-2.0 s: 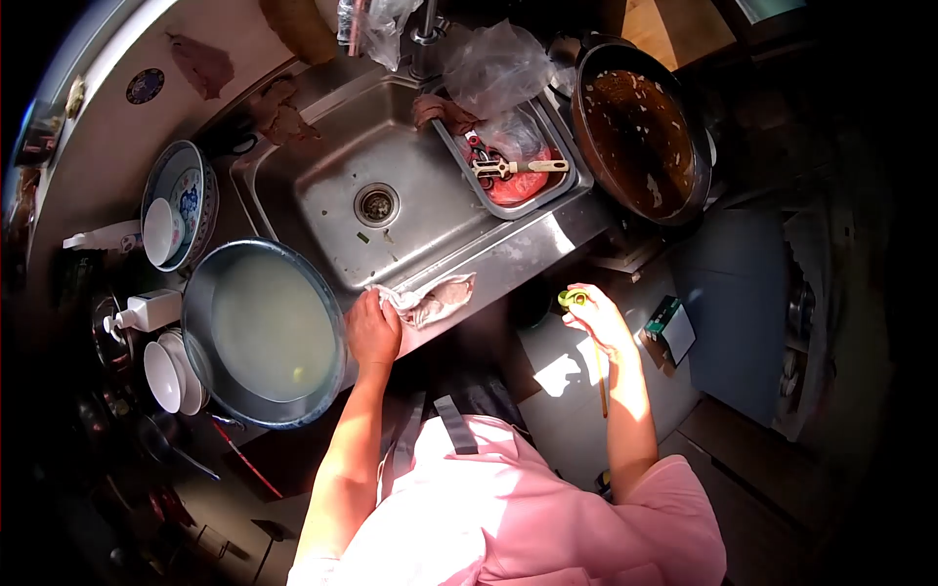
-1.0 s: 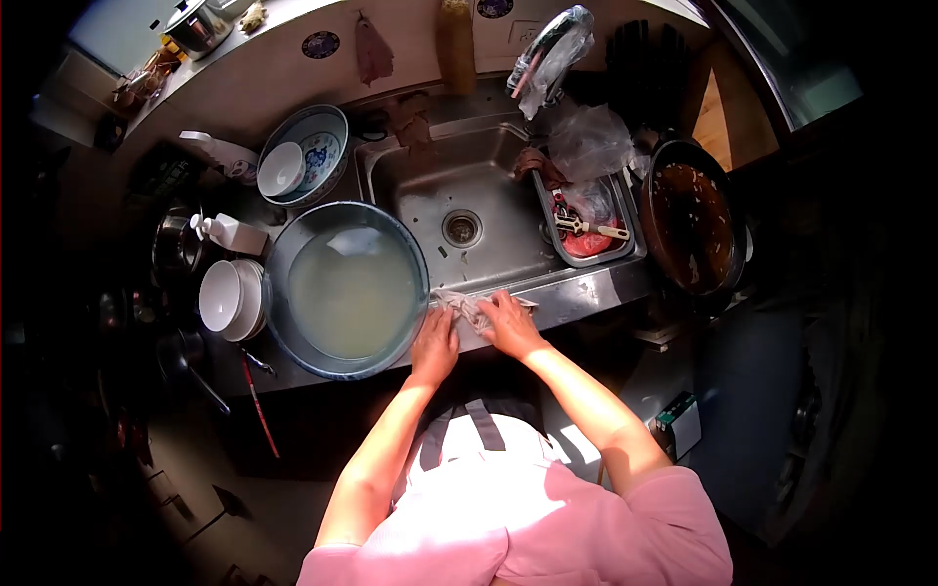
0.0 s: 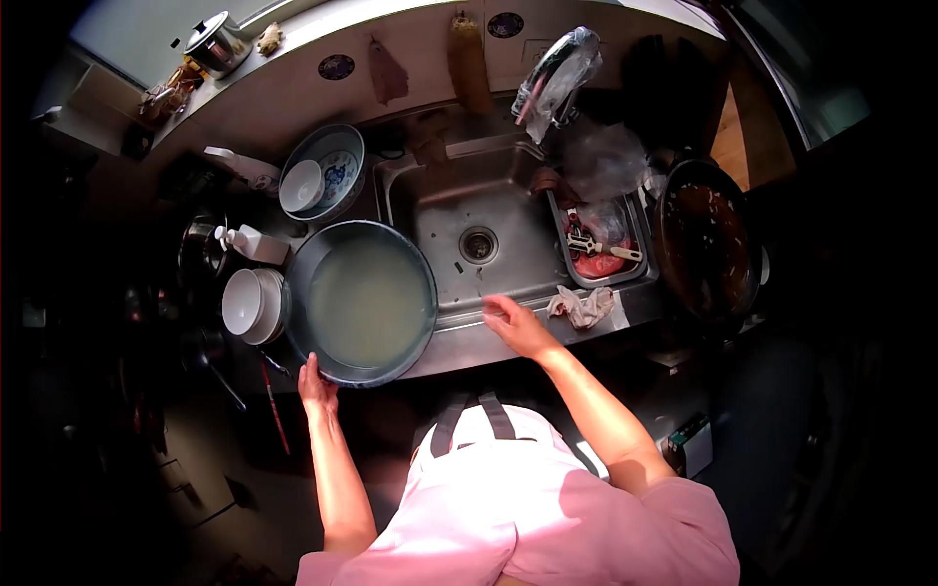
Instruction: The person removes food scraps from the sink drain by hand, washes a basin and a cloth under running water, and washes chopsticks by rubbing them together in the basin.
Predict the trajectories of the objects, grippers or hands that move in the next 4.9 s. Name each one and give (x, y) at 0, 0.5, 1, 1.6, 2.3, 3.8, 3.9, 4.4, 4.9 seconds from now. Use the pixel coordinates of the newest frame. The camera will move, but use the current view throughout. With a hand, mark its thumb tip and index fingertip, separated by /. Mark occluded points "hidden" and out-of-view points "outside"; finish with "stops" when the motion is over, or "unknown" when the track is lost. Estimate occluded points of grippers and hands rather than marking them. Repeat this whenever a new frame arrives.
translucent blue-gray basin: (361, 303) (379, 311) (396, 295) (402, 291) (471, 248) (425, 265) (429, 262) (485, 228) (448, 195)
left hand: (313, 355)/(319, 356) (332, 362)/(329, 364) (346, 340)/(344, 341) (350, 329)/(346, 335) (434, 229)/(427, 235) (372, 288)/(364, 301) (375, 284)/(366, 296) (462, 209)/(453, 216) (397, 188)/(385, 209)
right hand: (489, 317)/(490, 300) (453, 323)/(453, 320) (470, 308)/(471, 311) (473, 311)/(473, 317) (515, 301)/(506, 306) (436, 281)/(442, 283) (429, 285)/(437, 286) (522, 288)/(524, 287) (536, 283)/(536, 282)

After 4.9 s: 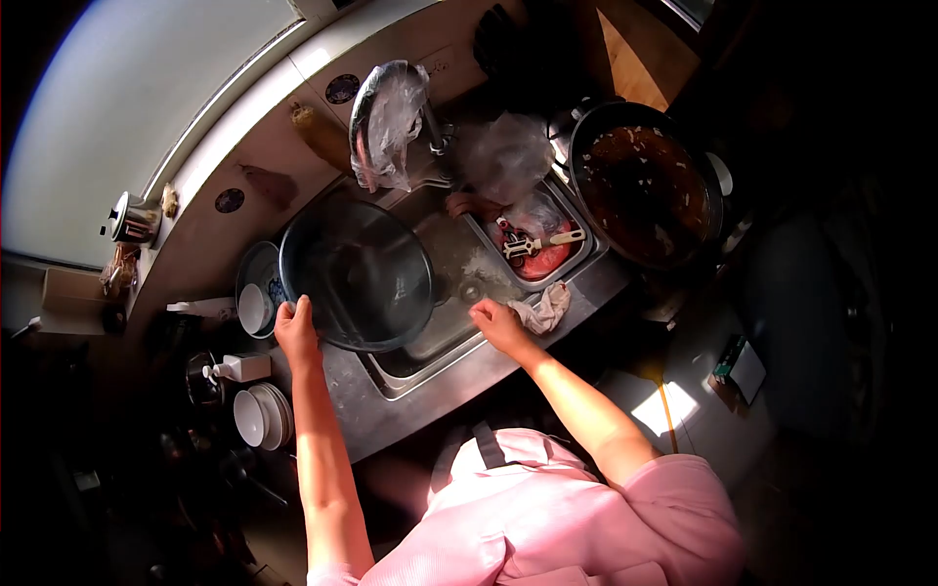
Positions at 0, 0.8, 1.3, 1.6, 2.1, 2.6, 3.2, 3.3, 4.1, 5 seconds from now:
translucent blue-gray basin: (356, 275) (294, 326) (312, 317) (315, 324) (344, 337) (336, 370) (384, 284) (392, 274) (395, 258) (378, 267)
pale dishcloth: (542, 309) (535, 311) (534, 310) (538, 301) (532, 295) (505, 315) (494, 192) (468, 134) (435, 281) (385, 304)
left hand: (304, 295)/(301, 318) (256, 367)/(261, 396) (280, 368)/(274, 393) (263, 375)/(267, 403) (296, 401)/(292, 392) (312, 410)/(308, 424) (338, 327)/(334, 333) (342, 322)/(335, 324) (364, 301)/(359, 310) (340, 303)/(336, 311)
right hand: (473, 315)/(475, 313) (518, 329)/(529, 306) (523, 327)/(531, 306) (541, 315)/(538, 297) (533, 297)/(527, 281) (499, 309)/(490, 306) (482, 182)/(483, 175) (461, 134)/(466, 122) (430, 272)/(425, 258) (387, 299)/(379, 295)

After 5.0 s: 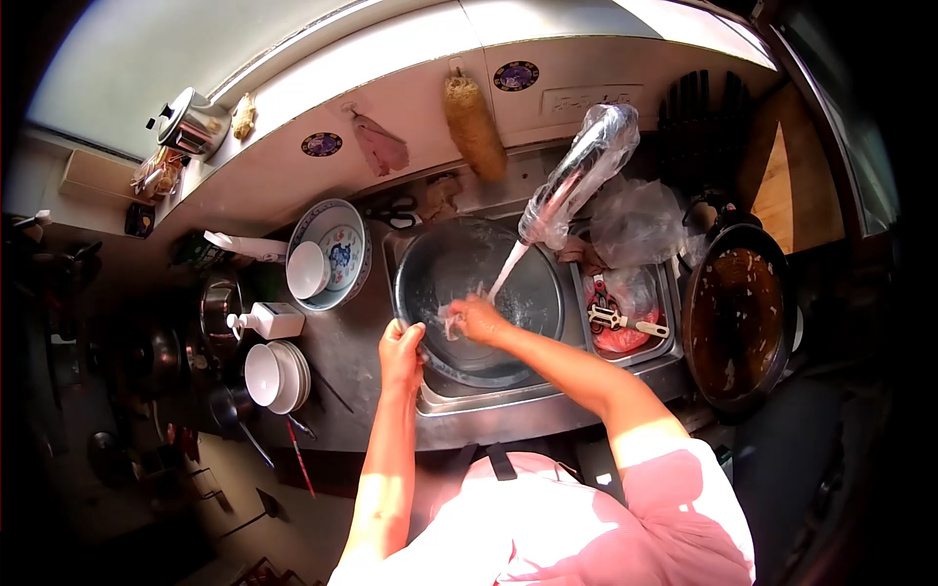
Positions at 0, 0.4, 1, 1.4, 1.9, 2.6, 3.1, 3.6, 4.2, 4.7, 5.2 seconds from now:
translucent blue-gray basin: (479, 302) (487, 284) (489, 300) (509, 313) (480, 325) (496, 320) (481, 300) (466, 310) (514, 303) (494, 293) (484, 326)
pale dishcloth: (453, 318) (424, 291) (570, 289) (515, 290) (478, 306) (491, 250) (558, 298) (494, 274) (533, 365) (556, 351) (560, 349)
left hand: (421, 324)/(414, 331) (410, 294)/(426, 301) (469, 291)/(452, 297) (496, 285)/(498, 274) (451, 310)/(479, 308) (474, 324)/(468, 335) (426, 312)/(434, 317) (436, 325)/(444, 329) (515, 279)/(515, 274) (424, 285)/(439, 302) (495, 366)/(477, 368)
right hand: (462, 321)/(455, 312) (434, 289)/(427, 287) (567, 298)/(569, 294) (519, 308)/(516, 292) (486, 303)/(483, 289) (489, 261)/(485, 249) (536, 316)/(544, 304) (496, 295)/(500, 273) (542, 336)/(528, 338) (558, 339)/(552, 333) (561, 338)/(558, 332)

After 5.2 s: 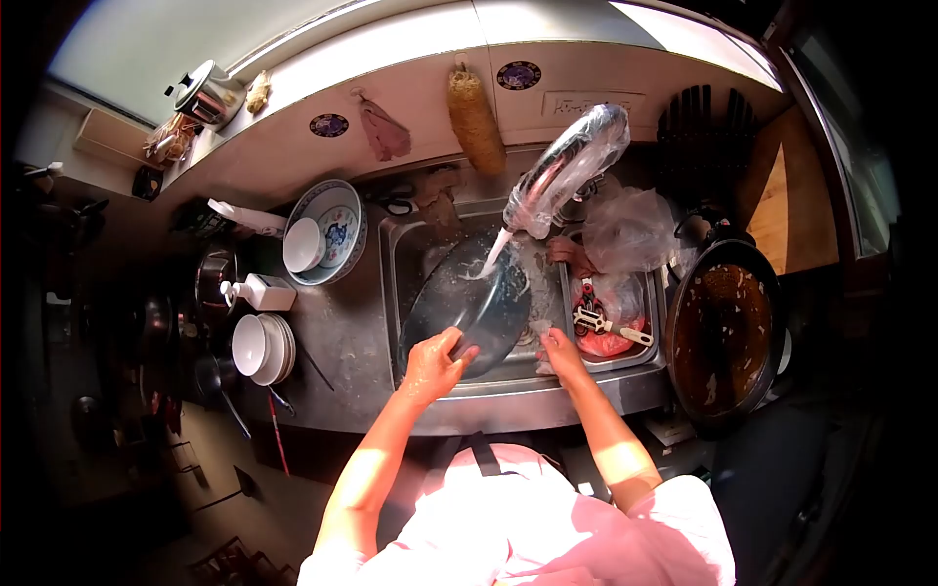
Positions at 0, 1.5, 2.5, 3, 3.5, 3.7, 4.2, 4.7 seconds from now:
translucent blue-gray basin: (466, 311) (437, 334) (437, 323) (435, 316) (435, 315) (438, 313) (461, 306) (472, 302)
pale dishcloth: (542, 346) hidden (537, 313) hidden hidden hidden hidden hidden
round metal drain stopper: (522, 327) (522, 327) hidden hidden (533, 303) (517, 299) (514, 296) hidden
left hand: (473, 351)/(455, 351) (394, 393)/(385, 376) (395, 379)/(391, 363) (398, 373)/(394, 357) (400, 372)/(398, 357) (404, 371)/(402, 356) (428, 363)/(422, 350) (442, 349)/(434, 340)
right hand: (544, 334)/(542, 329) (538, 270)/(540, 263) (510, 333)/(509, 325) (536, 304)/(545, 290) (527, 311)/(531, 296) (524, 313)/(523, 297) (529, 301)/(531, 291) (554, 299)/(540, 300)

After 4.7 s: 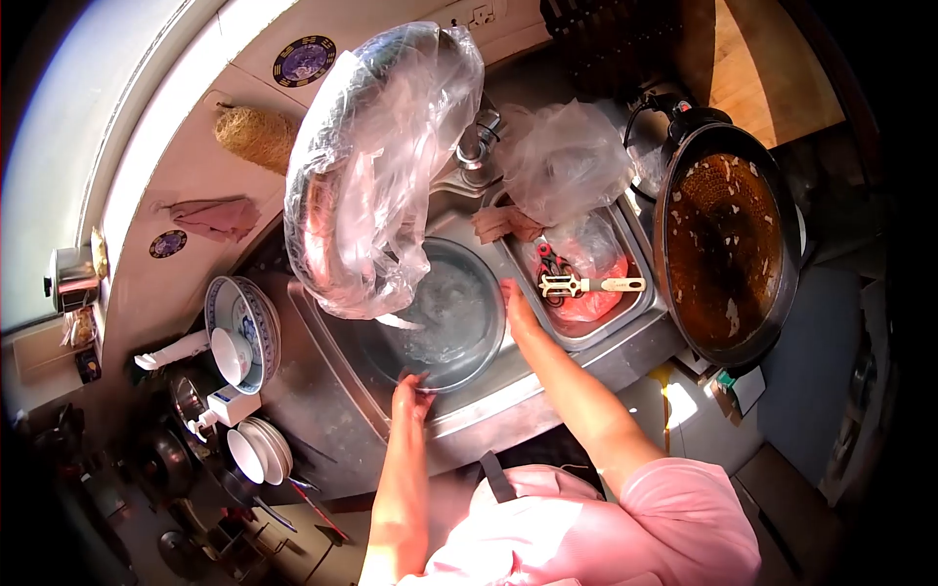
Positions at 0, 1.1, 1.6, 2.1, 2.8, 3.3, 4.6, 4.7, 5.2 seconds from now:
stack of white bowls: (258, 451) (258, 451) (256, 450) (266, 492) (285, 499) (298, 503) (278, 449) stops
bunch of black chopsticks: hidden hidden hidden (243, 425) (248, 422) (322, 409) (427, 322) stops
left hand: (417, 378)/(407, 368) (294, 489)/(299, 480) (278, 465)/(281, 454) (285, 510)/(282, 495) unknown
right hand: (511, 277)/(496, 281) (437, 387)/(437, 373) (336, 462)/(339, 449) (294, 445)/(293, 426) (270, 446)/(252, 425) (322, 413)/(314, 409) (452, 365)/(458, 355) (450, 370)/(455, 361) (437, 382)/(443, 371)

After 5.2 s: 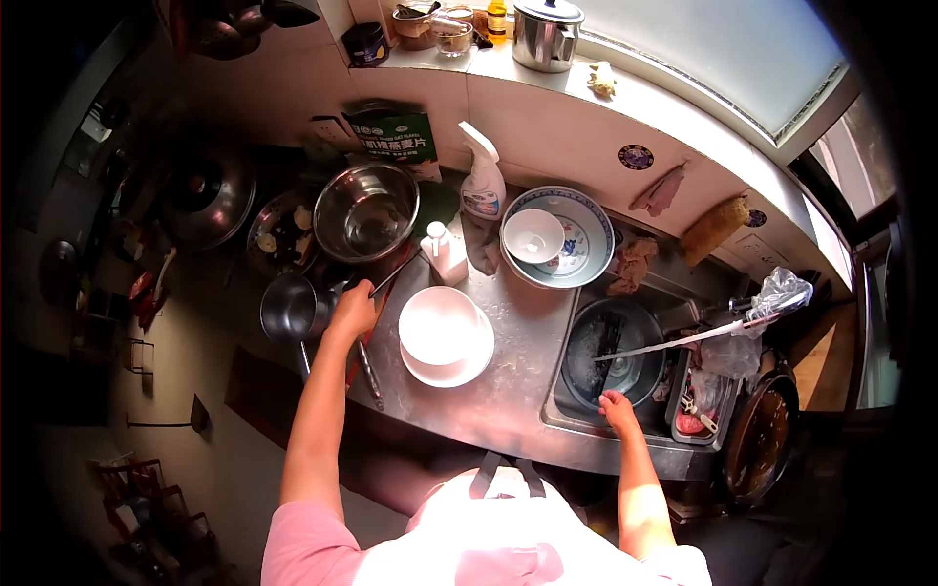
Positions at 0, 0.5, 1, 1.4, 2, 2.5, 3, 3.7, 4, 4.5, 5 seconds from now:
bunch of black chopsticks: (607, 352) (607, 352) (607, 352) (607, 352) (607, 352) (607, 352) (607, 352) (603, 333) (615, 335) (604, 364) (589, 338)
single black chopstick: (387, 280) (574, 381) hidden hidden hidden hidden hidden hidden hidden hidden hidden
left hand: (369, 299)/(368, 290) (560, 396)/(560, 394) (624, 368)/(624, 367) (672, 336)/(671, 328) (661, 319)/(657, 315) (606, 362)/(603, 354) (585, 348)/(580, 348) (607, 319)/(612, 320) (615, 328)/(617, 327) (574, 338)/(580, 343) (596, 328)/(601, 331)
right hand: (600, 398)/(601, 395) (639, 310)/(632, 316) (641, 294)/(637, 293) (632, 293)/(630, 294) (641, 311)/(631, 312) (751, 303)/(753, 296) (667, 349)/(657, 347) (624, 317)/(609, 315) (630, 320)/(611, 317) (618, 327)/(612, 331) (613, 327)/(603, 327)

